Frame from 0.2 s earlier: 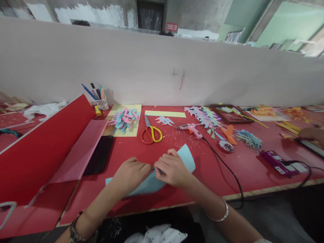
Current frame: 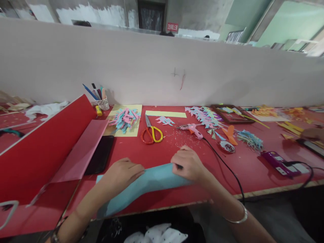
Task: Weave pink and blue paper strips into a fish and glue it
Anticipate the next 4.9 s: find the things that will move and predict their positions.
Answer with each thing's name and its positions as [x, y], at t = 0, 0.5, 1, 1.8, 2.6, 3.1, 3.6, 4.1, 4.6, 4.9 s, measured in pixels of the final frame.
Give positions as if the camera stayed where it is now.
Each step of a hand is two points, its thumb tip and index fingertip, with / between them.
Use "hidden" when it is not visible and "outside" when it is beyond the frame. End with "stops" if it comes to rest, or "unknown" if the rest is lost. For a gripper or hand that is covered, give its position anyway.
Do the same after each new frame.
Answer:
light blue paper sheet: [151, 180] [147, 179] [176, 168] [159, 174] [160, 175] [152, 182] [155, 185] [154, 182] [156, 176] [179, 180]
left hand: [142, 169]/[140, 177] [141, 168]/[140, 176] [101, 164]/[99, 176] [146, 145]/[149, 147] [133, 128]/[128, 116] [150, 125]/[149, 133] [154, 125]/[149, 135] [148, 125]/[146, 135] [130, 136]/[131, 142] [133, 169]/[136, 166]
right hand: [175, 162]/[176, 168] [153, 173]/[157, 175] [181, 154]/[185, 161] [170, 155]/[165, 160] [160, 129]/[161, 132] [156, 129]/[162, 136] [156, 126]/[161, 135] [157, 129]/[159, 137] [166, 162]/[164, 162] [178, 161]/[175, 161]

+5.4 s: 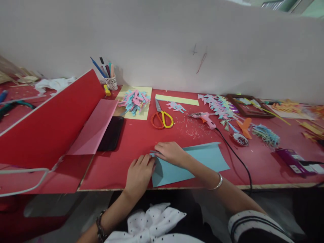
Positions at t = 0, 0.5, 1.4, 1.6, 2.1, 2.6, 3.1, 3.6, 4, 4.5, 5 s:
light blue paper sheet: [188, 165] [187, 167] [186, 167] [187, 167] [177, 172] stops
narrow light blue paper strip: hidden hidden [185, 152] [186, 151] [179, 156] stops
left hand: [151, 163]/[154, 159] [149, 163]/[154, 155] [149, 163]/[157, 154] [149, 162]/[157, 154] [144, 162]/[151, 154] [163, 176]/[165, 160] [163, 179]/[164, 160] [164, 180]/[164, 162] [164, 181]/[165, 161] stops
right hand: [153, 156]/[155, 153] [153, 150]/[157, 150] [163, 150]/[168, 153] [165, 145]/[170, 149] [168, 154]/[171, 156] [166, 154]/[171, 157] [166, 157]/[171, 158] [166, 156]/[171, 158] [166, 154]/[171, 157] [166, 155]/[172, 159] [167, 153]/[173, 157]

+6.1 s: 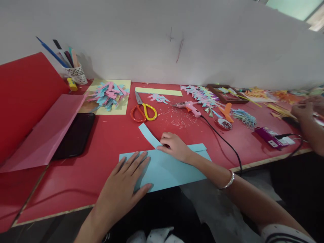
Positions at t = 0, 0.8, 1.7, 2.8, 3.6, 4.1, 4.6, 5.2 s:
light blue paper sheet: [165, 169] [162, 170] [162, 173] [156, 174] [155, 173] stops
narrow light blue paper strip: [163, 148] [162, 145] [169, 143] [166, 139] [169, 136] [169, 130] [172, 124] [173, 125]
left hand: [151, 184]/[151, 158] [147, 187]/[147, 161] [141, 189]/[144, 162] [132, 197]/[135, 165] [132, 198]/[135, 165] [130, 198]/[134, 165] [129, 199]/[132, 166] [127, 198]/[131, 165]
right hand: [155, 148]/[166, 149] [160, 145]/[167, 150] [167, 144]/[172, 144] [172, 147]/[176, 150] [175, 145]/[180, 147] [176, 139]/[182, 143] [176, 135]/[186, 137] [176, 135]/[185, 137]

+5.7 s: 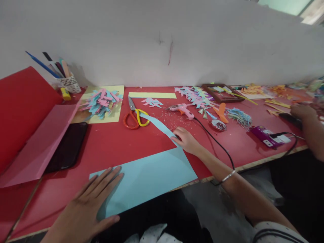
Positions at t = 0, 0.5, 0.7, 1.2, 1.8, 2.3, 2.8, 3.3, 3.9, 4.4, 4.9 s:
light blue paper sheet: [147, 178] [140, 180] [137, 181] [139, 183] [134, 178] [136, 176] [134, 171] [144, 149] [142, 170] [141, 169] [142, 165]
narrow light blue paper strip: [162, 127] [168, 117] [169, 117] [165, 91] [140, 86] [139, 113] [134, 117] stops
left hand: [117, 215]/[121, 176] [104, 215]/[111, 179] [103, 214]/[110, 179] [100, 215]/[109, 183] [93, 205]/[115, 183] [90, 194]/[114, 185] [95, 160]/[119, 158] [134, 171]/[144, 161] [128, 201]/[141, 179] [128, 180]/[134, 178] [130, 170]/[132, 158]
right hand: [170, 137]/[176, 141] [176, 133]/[181, 136] [174, 132]/[179, 136] [172, 105]/[167, 95] [146, 103]/[145, 94] [146, 133]/[145, 124] [146, 156]/[143, 134] [161, 154]/[174, 136] [151, 201]/[148, 172] [155, 177]/[156, 179] [153, 161]/[153, 161]

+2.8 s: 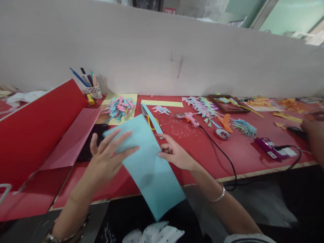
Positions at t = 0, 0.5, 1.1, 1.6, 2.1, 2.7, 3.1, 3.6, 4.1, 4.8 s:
light blue paper sheet: [148, 165] [154, 149] [152, 168] [151, 166] [151, 164] [154, 164] [159, 160] [167, 157] [175, 156] [175, 154]
left hand: [121, 152]/[137, 153] [146, 167]/[154, 160] [139, 193]/[150, 176] [140, 175]/[144, 174] [141, 167]/[143, 157] [137, 168]/[133, 169] [139, 162]/[129, 171] [137, 161]/[132, 169] [137, 160]/[135, 168] [136, 160]/[135, 164]
right hand: [157, 154]/[155, 136] [169, 154]/[181, 141] [159, 195]/[156, 170] [163, 174]/[164, 177] [161, 162]/[161, 161] [156, 160]/[158, 161] [148, 163]/[152, 162] [151, 158]/[155, 160] [153, 154]/[158, 159] [153, 152]/[154, 154]

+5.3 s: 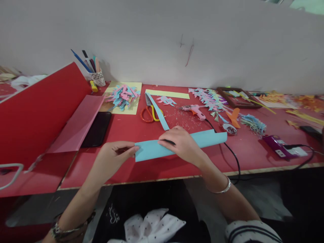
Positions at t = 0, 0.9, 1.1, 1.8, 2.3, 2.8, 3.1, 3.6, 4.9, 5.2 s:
light blue paper sheet: [180, 145] [174, 147] [166, 147] [145, 149] [134, 151] [129, 149] [138, 149] [153, 152] stops
left hand: [141, 147]/[138, 151] [140, 144]/[141, 150] [133, 145]/[133, 151] [137, 143]/[136, 148] [153, 141]/[146, 146] [143, 142]/[143, 147] [151, 143]/[147, 147] [148, 146]/[145, 148] [127, 148]/[124, 151] [132, 150]/[138, 146]
right hand: [157, 141]/[158, 144] [160, 142]/[163, 144] [166, 139]/[169, 143] [168, 139]/[170, 142] [164, 141]/[166, 143] [173, 133]/[170, 130] [155, 142]/[158, 146] [158, 143]/[160, 146] [159, 147]/[161, 148] [159, 147]/[161, 148]

